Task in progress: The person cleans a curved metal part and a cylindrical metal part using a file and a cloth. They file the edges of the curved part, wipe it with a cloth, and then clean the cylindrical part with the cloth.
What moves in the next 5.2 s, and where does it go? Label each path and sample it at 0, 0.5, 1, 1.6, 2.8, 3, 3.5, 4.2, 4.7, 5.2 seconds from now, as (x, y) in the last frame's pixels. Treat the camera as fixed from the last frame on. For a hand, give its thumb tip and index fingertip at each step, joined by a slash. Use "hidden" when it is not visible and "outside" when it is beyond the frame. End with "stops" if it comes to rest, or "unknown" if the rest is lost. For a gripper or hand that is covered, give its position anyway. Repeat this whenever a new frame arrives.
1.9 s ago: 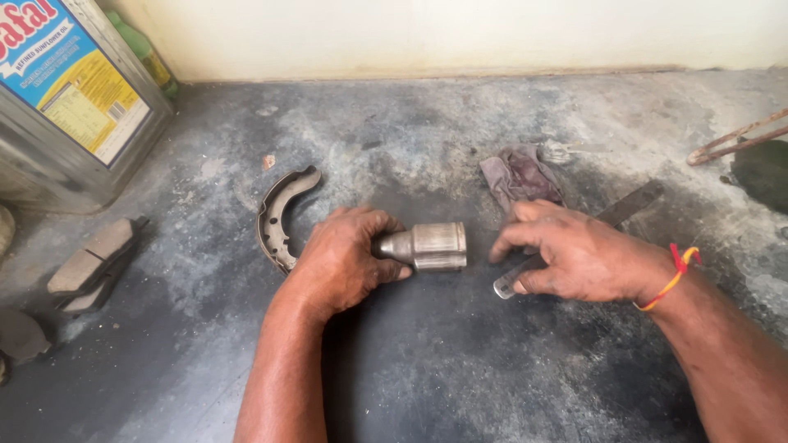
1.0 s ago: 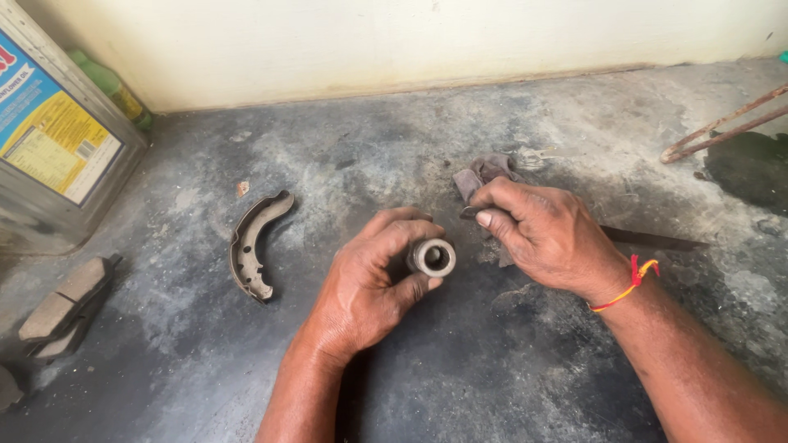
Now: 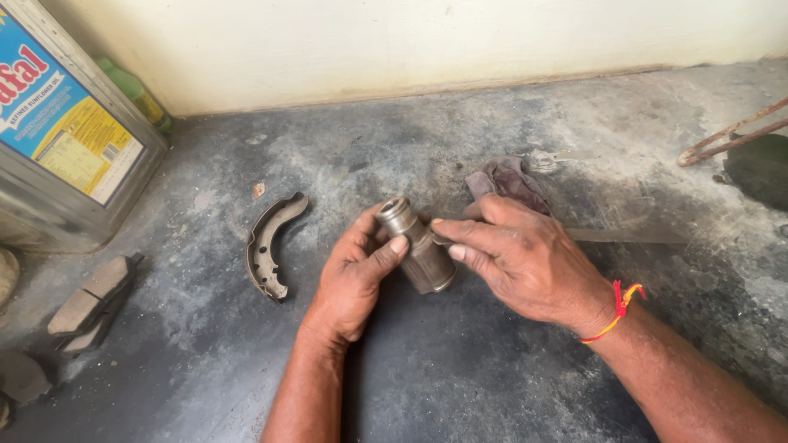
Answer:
cylindrical metal joint housing: (417, 246) (423, 254) (420, 258) (428, 264) (418, 262) (415, 259) (407, 266) (404, 268) (402, 265) (368, 241)
flat metal file: (566, 234) (565, 259) (570, 259) (552, 241) (542, 261) (541, 270) (550, 254) (539, 249) (541, 251) (558, 257)
left hand: (407, 238)/(409, 206) (389, 214)/(422, 204) (385, 208)/(428, 202) (407, 210)/(444, 211) (393, 204)/(432, 213) (387, 201)/(429, 208) (396, 209)/(413, 200) (403, 210)/(417, 207) (413, 220)/(408, 208) (327, 203)/(353, 198)
right hand: (459, 257)/(442, 227) (454, 237)/(450, 221) (449, 261)/(438, 238) (456, 243)/(448, 220) (432, 277)/(430, 267) (433, 279)/(431, 273) (446, 276)/(441, 263) (442, 281)/(439, 274) (440, 289)/(443, 284) (468, 256)/(465, 245)

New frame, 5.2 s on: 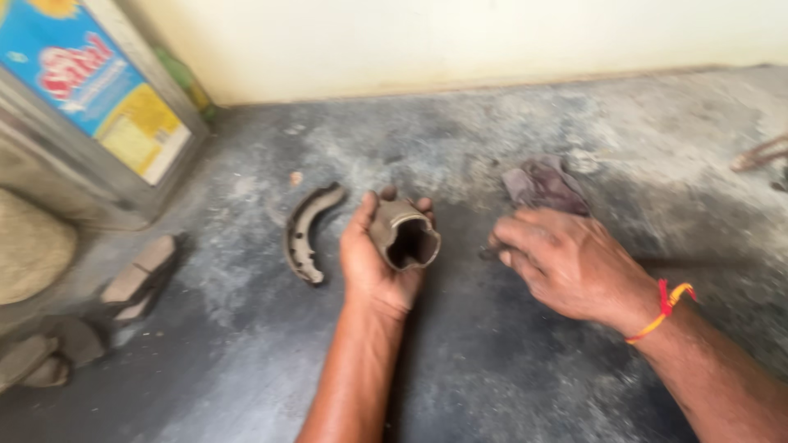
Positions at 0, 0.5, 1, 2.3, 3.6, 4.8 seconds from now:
cylindrical metal joint housing: (405, 234) (405, 235) (408, 230) (477, 208) (485, 186) (478, 193)
flat metal file: (603, 261) (652, 296) stops
grey-purple cloth: (545, 187) (545, 187) (521, 218) (527, 224) (522, 230) (509, 267)
left hand: (368, 195)/(393, 191) (365, 201)/(390, 194) (363, 201)/(392, 196) (463, 176)/(457, 175) (510, 171)/(512, 185) (476, 170)/(493, 164)
right hand: (507, 255)/(504, 243) (538, 220)/(547, 197) (548, 191)/(546, 183) (470, 321)/(483, 294) (495, 294)/(528, 285) (581, 219)/(505, 232)

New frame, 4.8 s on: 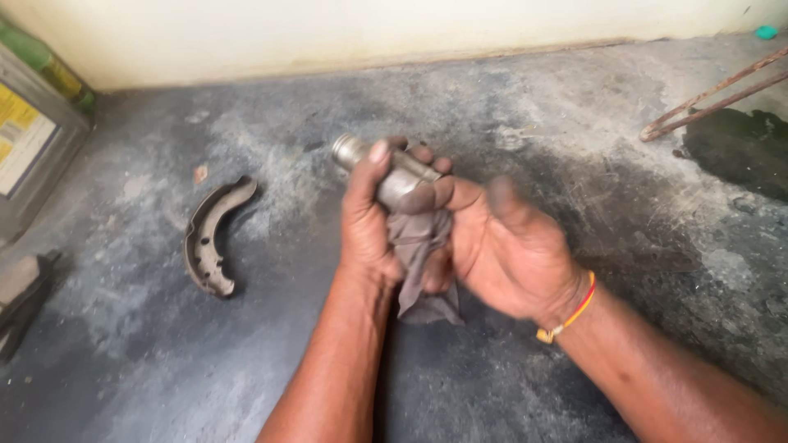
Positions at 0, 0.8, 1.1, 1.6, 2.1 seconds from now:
cylindrical metal joint housing: (394, 175) (384, 181) (390, 175) (378, 181) (381, 180)
grey-purple cloth: (421, 256) (449, 245) (508, 194) (489, 198) (490, 166)
left hand: (387, 150)/(408, 142) (326, 133)/(387, 148) (342, 140)/(389, 147) (329, 137)/(394, 144) (336, 139)/(391, 144)
right hand: (492, 196)/(419, 216) (477, 213)/(475, 208) (537, 146)/(546, 90) (479, 203)/(488, 169) (448, 288)/(452, 253)

